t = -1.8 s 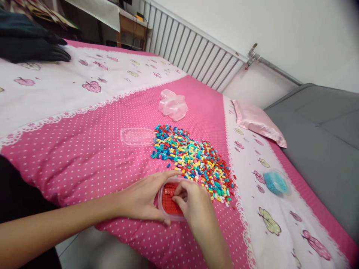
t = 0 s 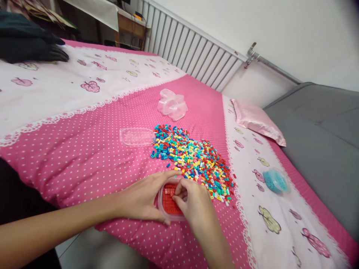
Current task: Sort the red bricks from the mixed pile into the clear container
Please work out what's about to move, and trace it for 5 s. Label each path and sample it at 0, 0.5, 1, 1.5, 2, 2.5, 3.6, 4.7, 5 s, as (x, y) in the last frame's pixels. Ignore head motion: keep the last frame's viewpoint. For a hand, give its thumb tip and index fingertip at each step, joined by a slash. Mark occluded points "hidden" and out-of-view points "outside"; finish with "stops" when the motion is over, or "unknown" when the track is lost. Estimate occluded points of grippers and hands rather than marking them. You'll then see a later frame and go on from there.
left hand: (171, 227)/(181, 176) (171, 228)/(181, 177) (170, 229)/(181, 176) (169, 227)/(178, 173) (157, 227)/(171, 165) (164, 142)/(165, 144) (163, 143)/(164, 143) (178, 175)/(178, 178) (169, 170)/(173, 168)
right hand: (179, 198)/(176, 198) (179, 198)/(174, 197) (181, 199)/(177, 197) (187, 192)/(180, 192) (193, 183)/(188, 186) (203, 177)/(198, 182) (204, 181)/(198, 185) (181, 178)/(177, 176) (186, 175)/(184, 177)

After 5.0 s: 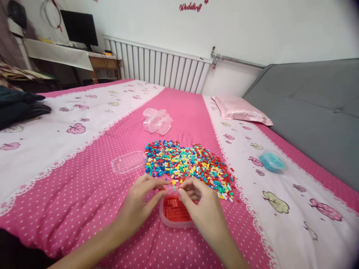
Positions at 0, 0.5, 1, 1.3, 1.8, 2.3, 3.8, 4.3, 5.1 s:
small red brick: (179, 189) (183, 193) (183, 195) (184, 195) (175, 199) (174, 201) (176, 202) (177, 201) (184, 201)
left hand: (164, 189)/(169, 185) (167, 211)/(170, 187) (172, 233)/(172, 188) (159, 193)/(171, 179) (164, 194)/(168, 187) (173, 208)/(173, 201) (170, 200)/(174, 203) (170, 200)/(174, 203) (170, 207)/(173, 188)
right hand: (180, 189)/(179, 191) (185, 198)/(179, 193) (185, 200)/(177, 195) (185, 201)/(182, 195) (174, 200)/(166, 196) (173, 199)/(169, 203) (175, 207)/(165, 201) (178, 204)/(170, 199) (187, 203)/(181, 203)

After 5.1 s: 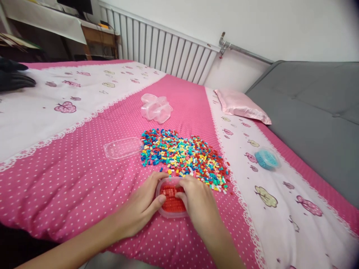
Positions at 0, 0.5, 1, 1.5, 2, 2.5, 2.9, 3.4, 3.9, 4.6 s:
left hand: (164, 195)/(168, 177) (167, 198)/(173, 181) stops

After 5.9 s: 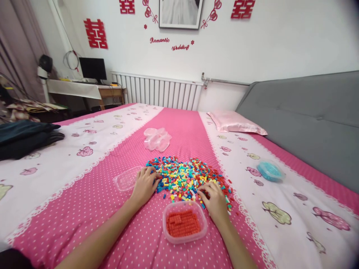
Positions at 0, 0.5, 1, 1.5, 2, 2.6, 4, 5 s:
small red brick: hidden hidden hidden (163, 196) (169, 203) (187, 207) (185, 217) (185, 218)
left hand: (159, 179)/(160, 179) (159, 179)/(162, 180) (156, 177)/(158, 176) (160, 196)/(160, 201) (164, 204)/(167, 208) (158, 191)/(163, 192) (161, 192)/(166, 194) (162, 193)/(166, 194)
right hand: (199, 189)/(198, 191) (199, 190)/(196, 186) (199, 189)/(196, 189) (189, 191)/(182, 189) (172, 203)/(163, 202) (193, 211)/(181, 208) (190, 223)/(182, 217) (190, 223)/(182, 219)

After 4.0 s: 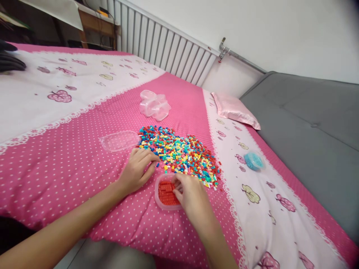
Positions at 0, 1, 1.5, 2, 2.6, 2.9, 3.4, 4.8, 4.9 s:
left hand: (155, 161)/(159, 164) (155, 161)/(159, 164) (155, 161)/(159, 164) (155, 161)/(159, 164) (155, 162)/(159, 164) (155, 162)/(159, 164) (155, 162)/(159, 165) (145, 133)/(143, 127) (145, 133)/(143, 127)
right hand: (178, 192)/(171, 186) (178, 192)/(171, 188) (178, 192)/(172, 189) (184, 190)/(175, 192) (182, 190)/(175, 192) (183, 190)/(175, 191) (182, 189)/(174, 192) (199, 182)/(189, 183) (200, 182)/(190, 183)

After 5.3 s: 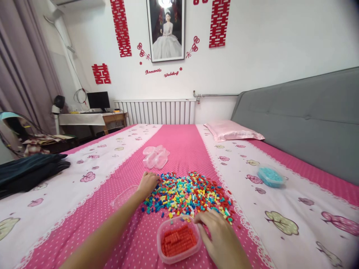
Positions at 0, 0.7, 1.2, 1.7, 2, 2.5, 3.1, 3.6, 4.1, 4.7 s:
small red brick: hidden hidden (168, 230) (189, 220) (187, 228) (185, 232) (185, 236) stops
left hand: (162, 181)/(161, 175) (162, 178)/(160, 176) (168, 227)/(170, 235) (158, 219)/(162, 221) (161, 224)/(164, 231) (162, 225)/(167, 233) stops
right hand: (203, 224)/(193, 228) (203, 222)/(193, 224) (174, 240)/(165, 229) (194, 224)/(184, 219) (192, 231)/(182, 225) (190, 235)/(184, 236) (191, 238)/(183, 237) (189, 237)/(183, 236) (187, 238)/(183, 241) (189, 236)/(184, 235)

